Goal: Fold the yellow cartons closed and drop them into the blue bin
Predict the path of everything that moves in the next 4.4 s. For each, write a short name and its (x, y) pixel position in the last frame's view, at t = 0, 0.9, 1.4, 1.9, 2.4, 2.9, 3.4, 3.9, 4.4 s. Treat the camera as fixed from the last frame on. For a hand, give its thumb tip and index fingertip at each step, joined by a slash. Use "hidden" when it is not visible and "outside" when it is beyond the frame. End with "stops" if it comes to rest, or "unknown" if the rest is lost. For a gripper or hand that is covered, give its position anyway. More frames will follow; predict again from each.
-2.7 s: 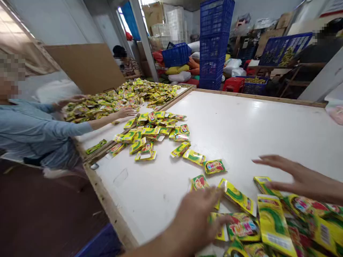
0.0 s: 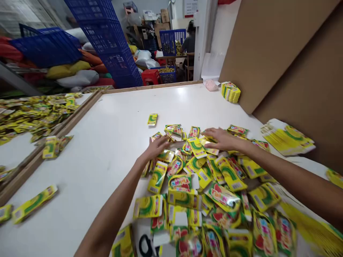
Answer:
heap of yellow cartons: (193, 157) (199, 151) stops
yellow carton: (153, 119) (153, 119) (153, 115) (223, 178) outside outside outside outside outside
left hand: (169, 143)/(170, 138) (157, 147)/(147, 138) (161, 118)/(155, 114) (209, 174)/(218, 170) outside outside outside outside outside
right hand: (206, 147)/(201, 137) (256, 253)/(255, 239) unknown

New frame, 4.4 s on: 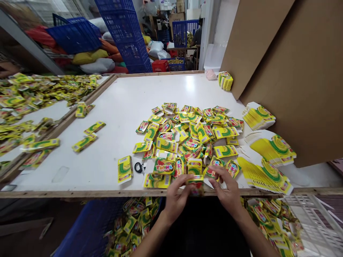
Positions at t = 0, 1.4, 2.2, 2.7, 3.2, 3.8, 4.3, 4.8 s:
yellow carton: (164, 166) (190, 181) (193, 181) (191, 181) (192, 182) (148, 191) hidden hidden
yellow carton: (195, 167) (195, 167) (195, 167) (195, 167) (195, 167) (195, 167) (193, 176) (193, 180)
left hand: (187, 186)/(190, 179) (186, 181)/(190, 175) (187, 178)/(191, 174) (188, 180)/(187, 171) (187, 181)/(191, 179) (149, 191)/(153, 184) (193, 180)/(193, 172) (188, 181)/(188, 174)
right hand: (209, 177)/(206, 168) (193, 180)/(188, 176) (195, 176)/(192, 175) (194, 174)/(191, 174) (196, 182)/(193, 181) (199, 175)/(204, 163) (197, 186)/(196, 179) (201, 181)/(197, 176)

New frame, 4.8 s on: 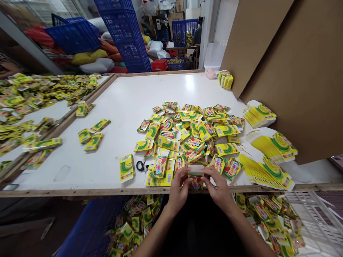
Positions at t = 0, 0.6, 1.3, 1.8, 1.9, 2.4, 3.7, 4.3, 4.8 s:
yellow carton: (196, 178) (196, 180) (195, 181) (141, 193) hidden hidden hidden hidden hidden
yellow carton: (181, 162) (181, 162) (181, 162) (181, 162) (185, 166) (191, 178) (198, 206) (198, 185) (198, 178)
left hand: (191, 179)/(190, 172) (194, 181)/(196, 175) (194, 182)/(196, 178) (146, 193)/(145, 182) (154, 189)/(153, 176) (187, 178)/(185, 171) (188, 206)/(187, 201) (190, 189)/(196, 183) (192, 180)/(196, 175)
right hand: (203, 179)/(200, 174) (201, 181)/(198, 177) (204, 181)/(199, 179) (187, 176)/(188, 169) (192, 174)/(189, 170) (200, 178)/(199, 172) (206, 206)/(203, 200) (201, 191)/(196, 183) (197, 180)/(195, 175)

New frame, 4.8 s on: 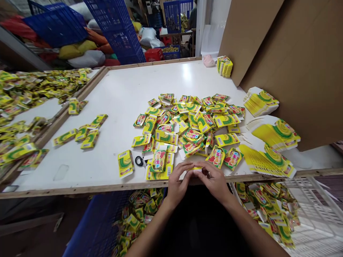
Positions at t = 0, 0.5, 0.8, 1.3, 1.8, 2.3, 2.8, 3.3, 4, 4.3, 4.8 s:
yellow carton: (197, 171) (195, 170) (188, 173) hidden hidden hidden hidden hidden hidden hidden hidden
yellow carton: (159, 160) (159, 160) (159, 160) (159, 159) (169, 166) (189, 176) (191, 174) (192, 175) (191, 171) hidden hidden
yellow carton: hidden hidden hidden hidden hidden (184, 157) (184, 157) (184, 157) (184, 157) (183, 164) (181, 161)
left hand: (192, 173)/(195, 167) (192, 173)/(196, 170) (177, 175)/(183, 170) (159, 166)/(154, 157) (169, 170)/(158, 157) (179, 159)/(172, 149) (188, 174)/(188, 171) (189, 175)/(192, 169) (188, 174)/(192, 171) (153, 183)/(154, 174) (175, 174)/(180, 170)
right hand: (196, 172)/(194, 167) (200, 172)/(195, 170) (201, 170)/(197, 166) (163, 161)/(165, 150) (173, 163)/(176, 153) (193, 170)/(191, 159) (196, 173)/(193, 171) (195, 175)/(192, 170) (198, 173)/(194, 171) (189, 166)/(193, 159) (197, 166)/(198, 159)

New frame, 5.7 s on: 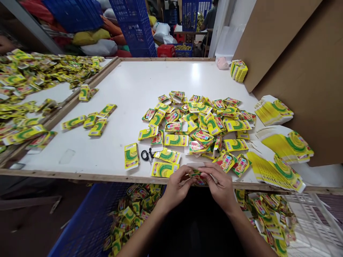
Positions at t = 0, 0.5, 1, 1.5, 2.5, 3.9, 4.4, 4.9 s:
yellow carton: (225, 161) (225, 161) (225, 161) (225, 161) (225, 164) (201, 174) (201, 175) (162, 185)
left hand: (195, 180)/(194, 177) (195, 177)/(197, 170) (197, 177)/(199, 174) (196, 176)/(198, 174) (156, 179)/(155, 170) (198, 176)/(201, 171) (197, 175)/(201, 172) (161, 174)/(165, 167)
right hand: (203, 174)/(198, 173) (202, 177)/(199, 171) (203, 177)/(201, 173) (203, 176)/(200, 175) (203, 144)/(211, 133) (203, 176)/(200, 170) (204, 175)/(201, 173) (201, 158)/(200, 144)

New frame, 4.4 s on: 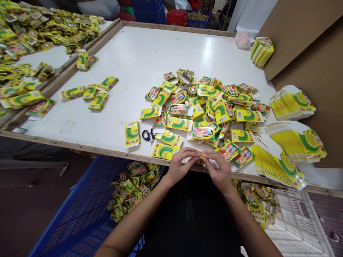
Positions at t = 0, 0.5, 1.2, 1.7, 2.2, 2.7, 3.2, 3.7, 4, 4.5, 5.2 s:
yellow carton: (201, 159) (160, 164) hidden hidden hidden hidden hidden hidden hidden hidden hidden
yellow carton: (203, 133) (203, 133) (195, 151) (193, 154) (193, 156) (192, 155) (155, 157) hidden hidden hidden hidden
yellow carton: (229, 151) (229, 151) (229, 151) (229, 151) (229, 151) (229, 151) (223, 152) (192, 153) (195, 155) (194, 155) (161, 163)
left hand: (197, 159)/(202, 156) (160, 154)/(164, 147) (193, 155)/(191, 141) (188, 153)/(190, 146) (191, 152)/(193, 150) (187, 155)/(193, 152) (154, 154)/(155, 145) (190, 154)/(191, 146) (193, 151)/(198, 148) (193, 152)/(196, 148) (161, 155)/(167, 150)
right hand: (204, 160)/(201, 158) (202, 143)/(204, 129) (202, 156)/(203, 148) (201, 151)/(197, 145) (198, 153)/(194, 150) (201, 158)/(196, 153) (225, 140)/(215, 136) (199, 150)/(199, 146) (201, 151)/(196, 149) (199, 153)/(196, 148) (217, 158)/(207, 149)

